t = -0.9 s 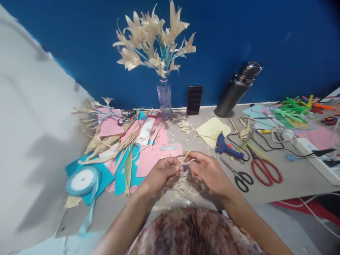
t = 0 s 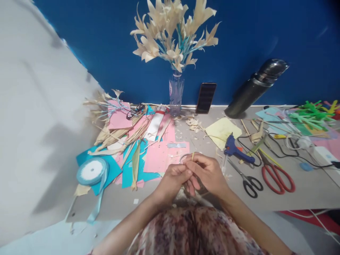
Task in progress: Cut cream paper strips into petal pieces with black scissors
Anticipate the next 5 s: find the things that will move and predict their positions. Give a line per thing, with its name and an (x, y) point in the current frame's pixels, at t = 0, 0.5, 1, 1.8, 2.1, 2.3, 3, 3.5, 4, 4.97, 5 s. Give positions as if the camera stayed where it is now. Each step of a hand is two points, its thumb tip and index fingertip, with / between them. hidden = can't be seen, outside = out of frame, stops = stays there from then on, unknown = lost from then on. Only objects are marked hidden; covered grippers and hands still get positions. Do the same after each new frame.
thin cream paper strip: (192, 159) (195, 168) (187, 171) (191, 168) (195, 167) (193, 168) (190, 171) (191, 174) (193, 178) (188, 176) (188, 175)
left hand: (195, 169)/(198, 185) (201, 179)/(203, 190) (187, 164)/(183, 179) (191, 170)/(196, 170) (192, 171)/(196, 171) (189, 169)/(192, 171) (188, 169)/(189, 169) (191, 173)/(192, 177) (195, 177)/(191, 182) (187, 169)/(186, 175) (187, 168)/(186, 174)
right hand: (188, 162)/(187, 166) (191, 169)/(200, 176) (190, 177)/(191, 179) (192, 169)/(189, 169) (196, 168)/(194, 169) (195, 168)/(193, 172) (192, 173)/(188, 176) (192, 174)/(192, 178) (192, 175)/(196, 180) (190, 178)/(190, 177) (189, 178)/(189, 177)

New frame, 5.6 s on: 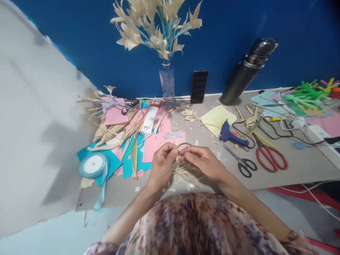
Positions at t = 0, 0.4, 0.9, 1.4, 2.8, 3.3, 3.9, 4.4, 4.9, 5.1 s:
thin cream paper strip: (179, 156) (177, 157) (180, 161) (186, 166) (176, 161) (181, 164) (184, 167) (183, 164) (183, 164) (183, 161)
left hand: (178, 149)/(177, 154) (176, 147)/(174, 155) (179, 154)/(179, 160) (181, 154)/(183, 158) (176, 149)/(177, 153) (178, 163)/(184, 157) (184, 169)/(183, 168) (181, 164)/(183, 166) (181, 163)/(184, 166) (181, 161)/(182, 165)
right hand: (182, 157)/(179, 159) (178, 162)/(178, 167) (181, 164)/(181, 167) (181, 160)/(181, 168) (186, 160)/(182, 156) (186, 163)/(180, 163) (190, 165)/(184, 166) (185, 165)/(183, 163) (187, 163)/(186, 166) (185, 161)/(186, 161)

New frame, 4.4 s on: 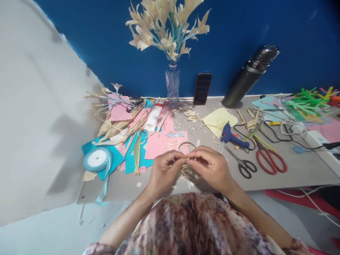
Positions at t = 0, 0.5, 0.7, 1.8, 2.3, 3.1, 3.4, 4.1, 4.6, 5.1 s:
thin cream paper strip: (186, 159) (186, 160) (186, 157) (187, 159) (186, 160) (187, 163) (185, 159) (165, 143) (182, 148) (179, 155)
left hand: (184, 160)/(186, 162) (184, 159)/(187, 162) (184, 157)/(185, 161) (190, 161)/(188, 164) (190, 161)/(188, 165) (190, 163)/(189, 171) (184, 158)/(184, 161) (161, 148)/(162, 151) (184, 153)/(179, 153) (176, 150)/(176, 151)
right hand: (188, 160)/(186, 159) (190, 159)/(189, 162) (188, 157)/(189, 157) (187, 157)/(189, 161) (185, 158)/(188, 161) (187, 164)/(187, 165) (205, 146)/(205, 145) (207, 136)/(205, 135) (183, 149)/(184, 152) (183, 159)/(182, 160)

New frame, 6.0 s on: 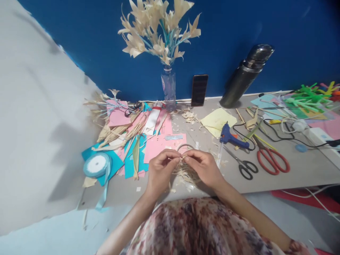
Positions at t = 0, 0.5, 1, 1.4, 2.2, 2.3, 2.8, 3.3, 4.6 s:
thin cream paper strip: (182, 159) (182, 159) (182, 160) (185, 160) (181, 162) (184, 162) (181, 165) stops
left hand: (181, 159)/(182, 159) (181, 158)/(183, 158) (184, 161)/(181, 165) (185, 159)/(181, 161) (179, 158)/(179, 164) (181, 159)/(182, 164) (178, 159)/(180, 165) (180, 159)/(182, 166) (182, 168)/(183, 174)
right hand: (184, 158)/(181, 160) (184, 160)/(185, 159) (183, 162)/(182, 161) (187, 160)/(186, 160) (187, 157)/(182, 163) (187, 156)/(183, 166) (183, 166)/(183, 169) (184, 165)/(181, 169) (187, 170)/(184, 180)

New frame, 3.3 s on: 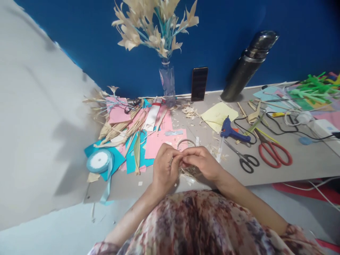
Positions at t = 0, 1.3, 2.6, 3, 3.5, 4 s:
thin cream paper strip: (182, 159) (181, 160) (181, 160) (178, 148) (183, 161) (202, 189)
left hand: (179, 154)/(182, 160) (181, 162)/(182, 167) (177, 154)/(182, 148) (179, 152)/(181, 148) (180, 162)/(184, 160) (200, 191)/(199, 188)
right hand: (184, 159)/(180, 163) (186, 164)/(184, 173) (181, 155)/(184, 158) (179, 149)/(179, 151) (184, 164)/(184, 163) (206, 194)/(203, 191)

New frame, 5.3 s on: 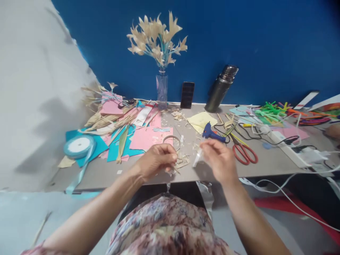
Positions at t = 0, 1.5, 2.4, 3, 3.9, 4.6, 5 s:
thin cream paper strip: (176, 169) (171, 135) (176, 136) (173, 129) (172, 129) (166, 126) (167, 129)
left hand: (181, 158)/(174, 159) (172, 125)/(167, 126) (173, 126)/(170, 130) (174, 127)/(173, 131) (175, 129)/(172, 133) (168, 124)/(166, 128) (166, 124)/(165, 126)
right hand: (203, 147)/(200, 148) (169, 132)/(172, 138) (173, 133)/(174, 140) (174, 129)/(174, 129) (173, 127)/(171, 130) (186, 128)/(186, 132) (172, 131)/(173, 135)

